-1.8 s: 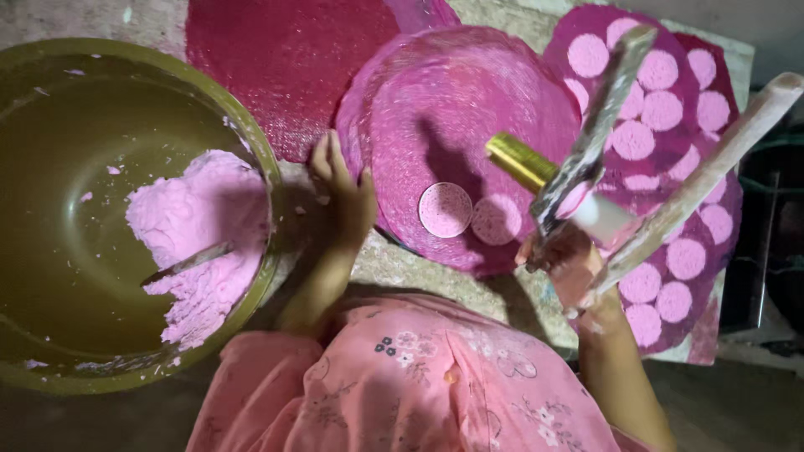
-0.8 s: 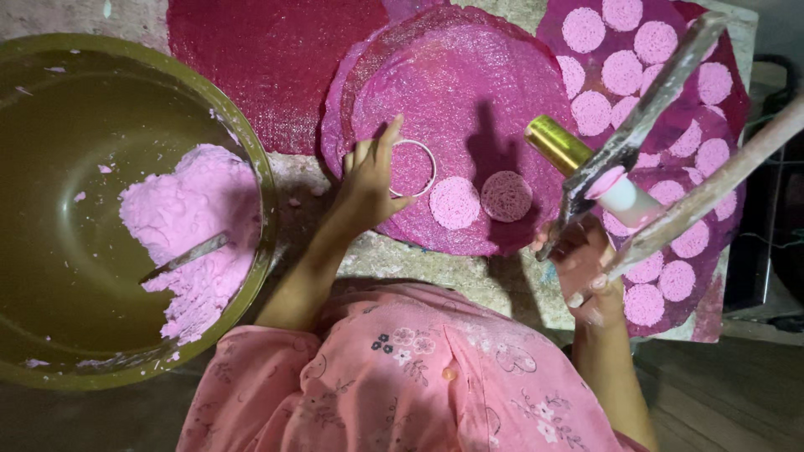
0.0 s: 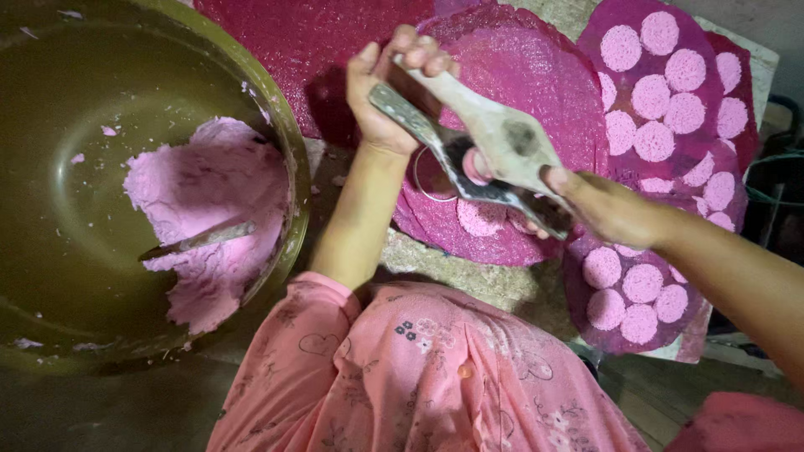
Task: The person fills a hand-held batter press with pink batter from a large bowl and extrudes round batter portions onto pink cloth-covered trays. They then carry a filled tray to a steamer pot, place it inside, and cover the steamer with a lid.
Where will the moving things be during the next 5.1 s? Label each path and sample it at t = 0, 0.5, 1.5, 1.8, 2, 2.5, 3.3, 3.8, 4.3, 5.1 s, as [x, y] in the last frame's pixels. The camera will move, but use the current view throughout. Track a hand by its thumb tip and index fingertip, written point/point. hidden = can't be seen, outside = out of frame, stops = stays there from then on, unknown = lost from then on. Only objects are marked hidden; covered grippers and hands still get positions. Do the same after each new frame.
hand-held batter press with brass nozzle: [496, 153] [494, 154] [493, 139] [495, 140] [583, 166] [637, 205] [631, 201] [642, 199] [627, 190] [488, 119]
white plastic ring mold: [440, 173] [440, 173] [440, 173] [440, 173] [450, 176] [462, 182] [480, 187] [491, 157] stops
round tray stacked with pink cloths: [487, 133] [487, 133] [487, 133] [487, 133] [487, 133] [487, 133] [487, 133] [500, 143] [506, 145] [523, 149]
left hand: [368, 47]/[397, 57] [384, 66]/[404, 73] [381, 37]/[406, 52] [377, 38]/[422, 40] [449, 189]/[462, 163] [451, 227]/[480, 198] [460, 213]/[453, 139] [448, 131]/[411, 60] [453, 184]/[450, 172] [337, 29]/[385, 56]
right hand: [556, 175]/[531, 222] [536, 178]/[535, 203] [528, 167]/[527, 192] [533, 195]/[510, 187] [614, 237]/[564, 198] [652, 273]/[604, 233] [650, 263]/[599, 232] [659, 261]/[608, 228] [647, 257]/[593, 222] [535, 139]/[537, 175]

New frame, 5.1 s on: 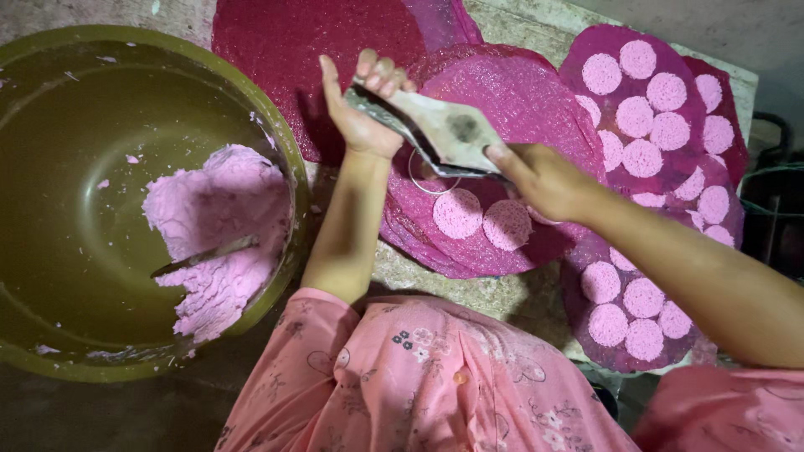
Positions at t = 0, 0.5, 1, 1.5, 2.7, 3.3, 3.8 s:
hand-held batter press with brass nozzle: [455, 133] [467, 129] [462, 134] [468, 112] [583, 151] [593, 174] [592, 179]
white plastic ring mold: [435, 168] [435, 168] [435, 168] [435, 168] [458, 167] [468, 166] [470, 168]
left hand: [318, 59]/[360, 81] [353, 59]/[382, 82] [349, 70]/[380, 87] [360, 30]/[391, 54] [456, 151]/[450, 140] [430, 154]/[448, 136] [439, 200]/[436, 123]
right hand: [497, 149]/[505, 184] [502, 147]/[518, 160] [492, 147]/[501, 160] [504, 131]/[510, 138] [608, 196]/[561, 205] [613, 216]/[566, 214] [611, 220]/[566, 216]

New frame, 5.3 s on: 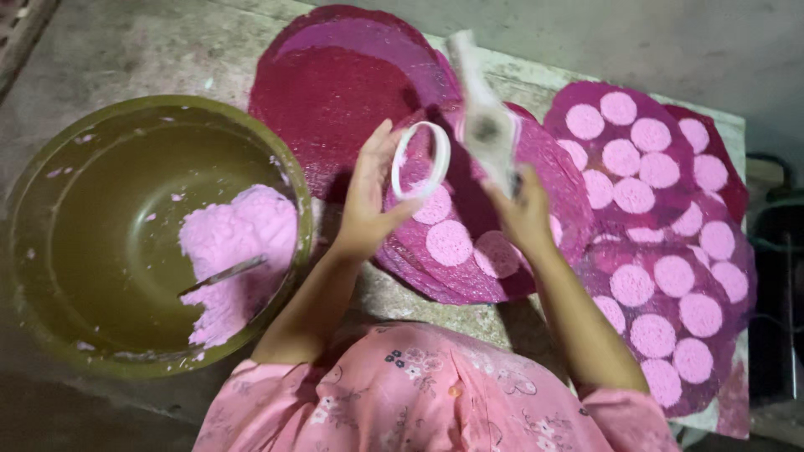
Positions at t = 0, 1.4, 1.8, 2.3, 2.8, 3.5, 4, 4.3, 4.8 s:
hand-held batter press with brass nozzle: [485, 128] [297, 113] stops
white plastic ring mold: [421, 161] [274, 236] [201, 262] [39, 318] [340, 254] [445, 206] hidden hidden hidden
round tray stacked with pink cloths: [480, 203] [480, 203] [480, 203] [480, 203] [460, 203] [667, 158] [666, 187] [663, 183] [638, 184]
round pink batter portion: [430, 202] [423, 203] [399, 175] hidden hidden hidden hidden hidden hidden
left hand: [422, 203]/[387, 124] [274, 270]/[270, 211] [187, 299]/[202, 226] [32, 374]/[38, 283] [332, 291]/[335, 285] [449, 235]/[455, 224] [486, 234]/[475, 226] [490, 223]/[499, 212] [481, 233]/[500, 215]
right hand: [487, 182]/[501, 176] [437, 188]/[436, 180] [400, 175]/[390, 165] [246, 263]/[200, 249] [487, 311]/[478, 309] [651, 285]/[674, 259] [659, 327]/[679, 296] [660, 326]/[682, 295] [653, 321]/[672, 292]

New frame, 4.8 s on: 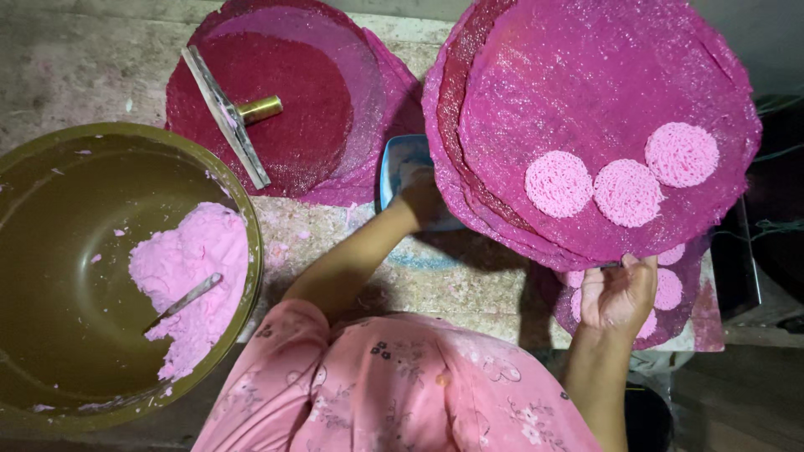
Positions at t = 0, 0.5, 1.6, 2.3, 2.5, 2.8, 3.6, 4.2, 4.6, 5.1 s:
hand-held batter press with brass nozzle: [232, 117] [232, 117] [232, 117] [232, 117] [232, 117] [232, 117] [232, 117] [230, 99] [105, 144] [164, 396]
white plastic ring mold: hidden hidden hidden [354, 115] [412, 159] [407, 206] [395, 205] stops
round tray stacked with pink cloths: [593, 123] [595, 124] [555, 128] [537, 145] [484, 167] [456, 182] [436, 165] stops
left hand: [449, 203]/[464, 181] [417, 205]/[421, 194] [411, 210]/[420, 197] [354, 148]/[355, 142] [394, 191]/[401, 183] [395, 233]/[401, 227] [299, 258]/[295, 271] [185, 380]/[188, 372] [29, 333]/outside [73, 423]/[112, 380]
right hand: [629, 259]/[643, 227] [633, 263]/[647, 226] [613, 252]/[623, 212] [595, 249]/[603, 226] [559, 255]/[563, 221] [536, 253]/[533, 221] [493, 190]/[498, 169] [182, 131]/[225, 117] [102, 199]/[76, 174] outside/[48, 398]

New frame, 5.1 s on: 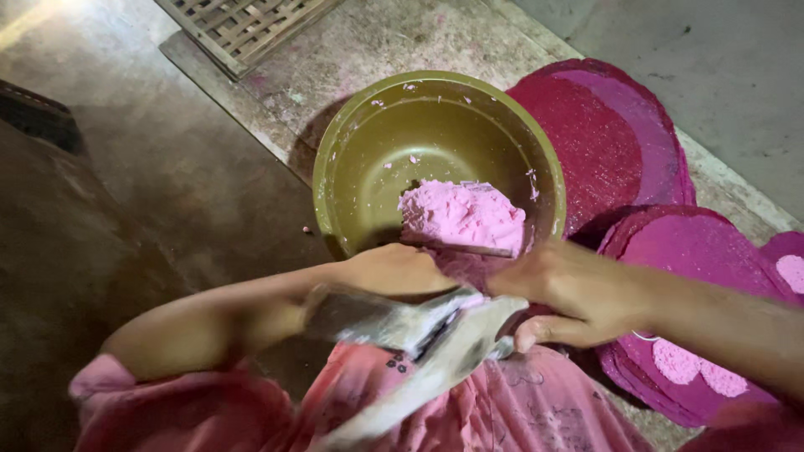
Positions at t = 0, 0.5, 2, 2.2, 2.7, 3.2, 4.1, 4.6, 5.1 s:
hand-held batter press with brass nozzle: [446, 333] [377, 248] [402, 152] [399, 159] [362, 148] [372, 162] [433, 205] [426, 193] [409, 188]
flat batter spatula: [459, 246] hidden [456, 239] [488, 197] [482, 224] [471, 273] [481, 237] [490, 206] [471, 205]
left hand: [434, 315]/[457, 302] [352, 248]/[356, 205] [396, 189]/[393, 120] [410, 179]/[406, 141] [390, 163]/[368, 132] [400, 172]/[378, 147] [456, 228]/[453, 171] [446, 213]/[452, 201] [430, 218]/[425, 187]
right hand: [512, 356]/[501, 304] [550, 287]/[563, 271] [472, 247]/[459, 223] [501, 225]/[485, 204] [496, 251]/[477, 222] [488, 289]/[485, 279] [489, 234]/[482, 218] [542, 230]/[532, 211] [547, 217]/[519, 187]

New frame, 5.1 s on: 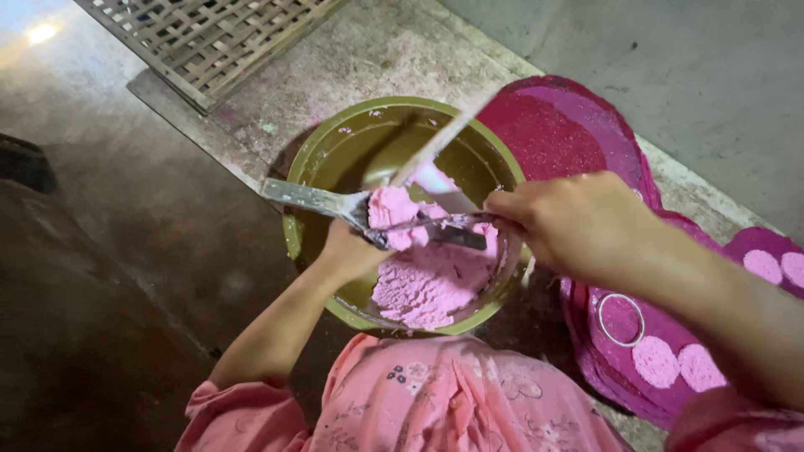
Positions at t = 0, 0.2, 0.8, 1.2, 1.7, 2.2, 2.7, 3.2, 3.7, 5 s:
hand-held batter press with brass nozzle: [387, 207] [399, 213] [400, 204] [386, 205] [370, 195] [395, 199] [356, 160] [338, 137] [513, 267] [690, 390]
flat batter spatula: [440, 221] [460, 215] [426, 219] [439, 207] [447, 213] [429, 209] [415, 231] [409, 245] [388, 272] [388, 272]
left hand: [407, 235]/[401, 206] [420, 247]/[407, 196] [397, 229]/[391, 173] [391, 222]/[367, 162] [385, 205]/[371, 178] [395, 207]/[397, 170] [376, 174]/[338, 128] [359, 155]/[326, 125] [459, 296]/[492, 280] [630, 264]/[696, 246]
right hand: [509, 227]/[483, 202] [511, 218]/[504, 206] [466, 241]/[448, 216] [542, 230]/[530, 219] [527, 235]/[502, 217] [450, 235]/[443, 217] [431, 254]/[419, 219] [432, 268]/[416, 244] [628, 210]/[550, 181] [756, 419]/[669, 419]

